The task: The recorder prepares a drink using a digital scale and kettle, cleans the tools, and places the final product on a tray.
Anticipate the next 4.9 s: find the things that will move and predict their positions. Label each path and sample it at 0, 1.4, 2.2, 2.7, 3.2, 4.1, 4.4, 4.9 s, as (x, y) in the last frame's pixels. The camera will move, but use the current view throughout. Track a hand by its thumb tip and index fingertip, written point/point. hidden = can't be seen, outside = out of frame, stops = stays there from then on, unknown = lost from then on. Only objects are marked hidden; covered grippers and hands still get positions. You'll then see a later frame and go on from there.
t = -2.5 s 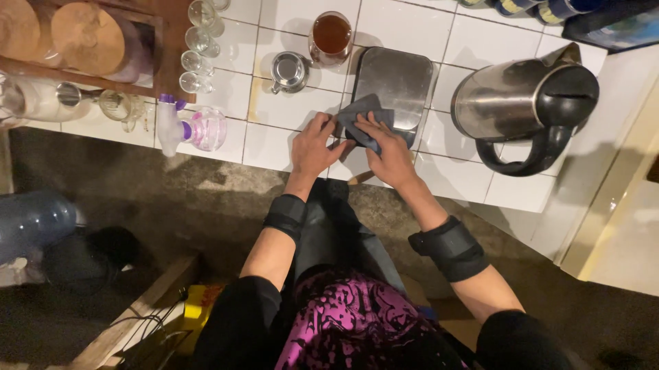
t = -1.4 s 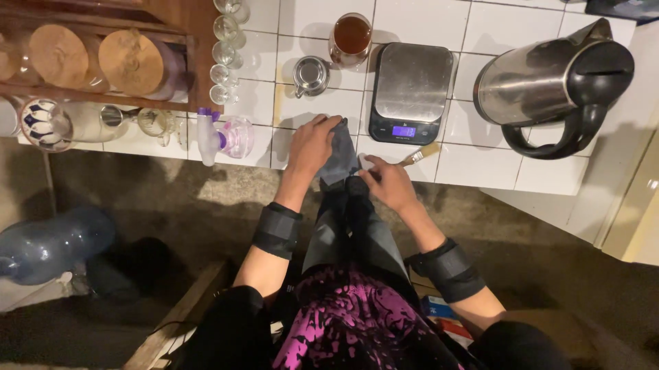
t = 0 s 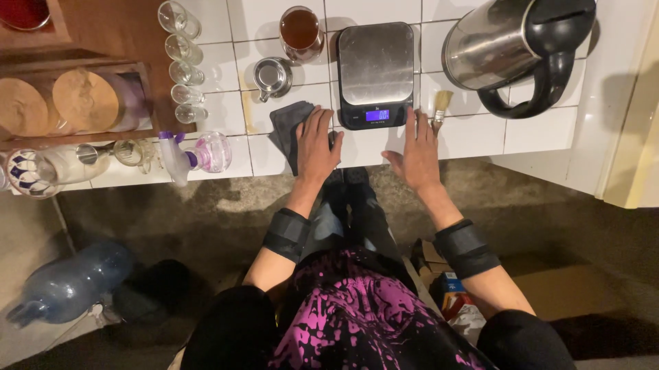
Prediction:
glass of brown tea: (301, 33) (333, 35) (387, 46) stops
left hand: (339, 134)/(329, 112) (353, 52)/(299, 11) (400, 65)/(367, 22) (401, 79)/(355, 34) (345, 126)/(328, 104) stops
right hand: (382, 154)/(414, 109) (389, 162)/(425, 109) (392, 163)/(422, 104) stops

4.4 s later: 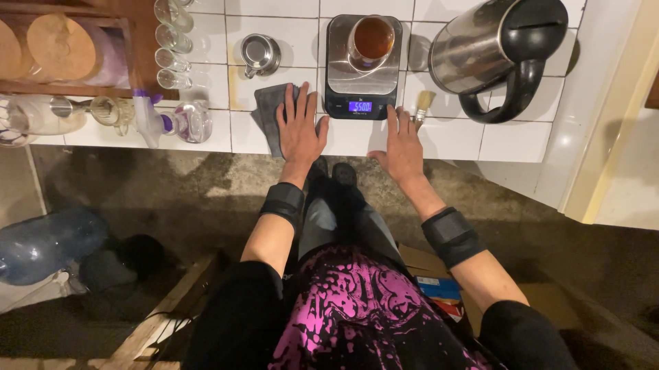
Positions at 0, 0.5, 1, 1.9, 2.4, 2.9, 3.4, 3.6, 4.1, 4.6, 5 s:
glass of brown tea: (371, 42) (371, 42) (371, 42) (341, 50) (327, 62) (321, 66) (319, 67) (319, 71) (332, 83) (421, 124) (586, 191)
left hand: (325, 118)/(313, 93) (325, 117)/(313, 93) (363, 84)/(322, 38) (361, 71)/(320, 23) (348, 82)/(304, 38) (342, 87)/(294, 44) (340, 87)/(294, 47) (340, 90)/(291, 48) (351, 109)/(306, 56) (435, 160)/(403, 76) (582, 220)/(604, 129)
right hand: (369, 157)/(393, 106) (369, 156)/(391, 106) (370, 156)/(392, 104) (372, 156)/(389, 101) (369, 156)/(391, 102) (370, 156)/(386, 103) (372, 155)/(387, 103) (371, 156)/(389, 101) (379, 144)/(395, 111) (452, 158)/(467, 146) (587, 198)/(602, 191)

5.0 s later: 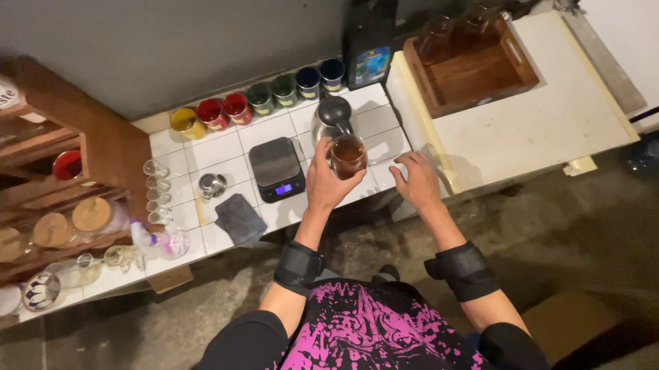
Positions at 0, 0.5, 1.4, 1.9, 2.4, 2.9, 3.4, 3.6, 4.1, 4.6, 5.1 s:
glass of brown tea: (347, 156) (469, 137) (588, 53) (626, 16) outside outside outside outside outside (610, 2) (582, 16)
left hand: (363, 170)/(326, 133) (457, 154)/(423, 114) (543, 92)/(512, 51) (561, 66)/(544, 28) (562, 42)/(542, 14) (538, 46)/(529, 10) (525, 40)/(524, 5) (558, 30)/outside (553, 13)/(541, 20) (531, 44)/(515, 3) (517, 49)/(512, 9)
right hand: (392, 168)/(397, 162) (486, 156)/(490, 148) (572, 93)/(580, 84) (607, 56)/(615, 46) (605, 40)/(610, 29) (603, 43)/(608, 32) (600, 42)/(602, 34) (598, 42)/(602, 32) (573, 40)/(588, 8) (557, 47)/(573, 4) (557, 44)/(568, 4)

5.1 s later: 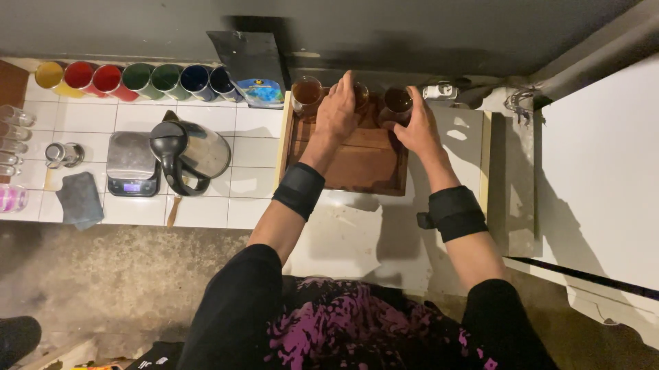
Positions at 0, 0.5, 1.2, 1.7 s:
left hand: (353, 112)/(346, 69) (352, 115)/(345, 65) (330, 143)/(330, 133) (297, 172)/(294, 185)
right hand: (393, 121)/(412, 83) (392, 124)/(419, 81) (401, 147)/(419, 125) (338, 187)/(343, 174)

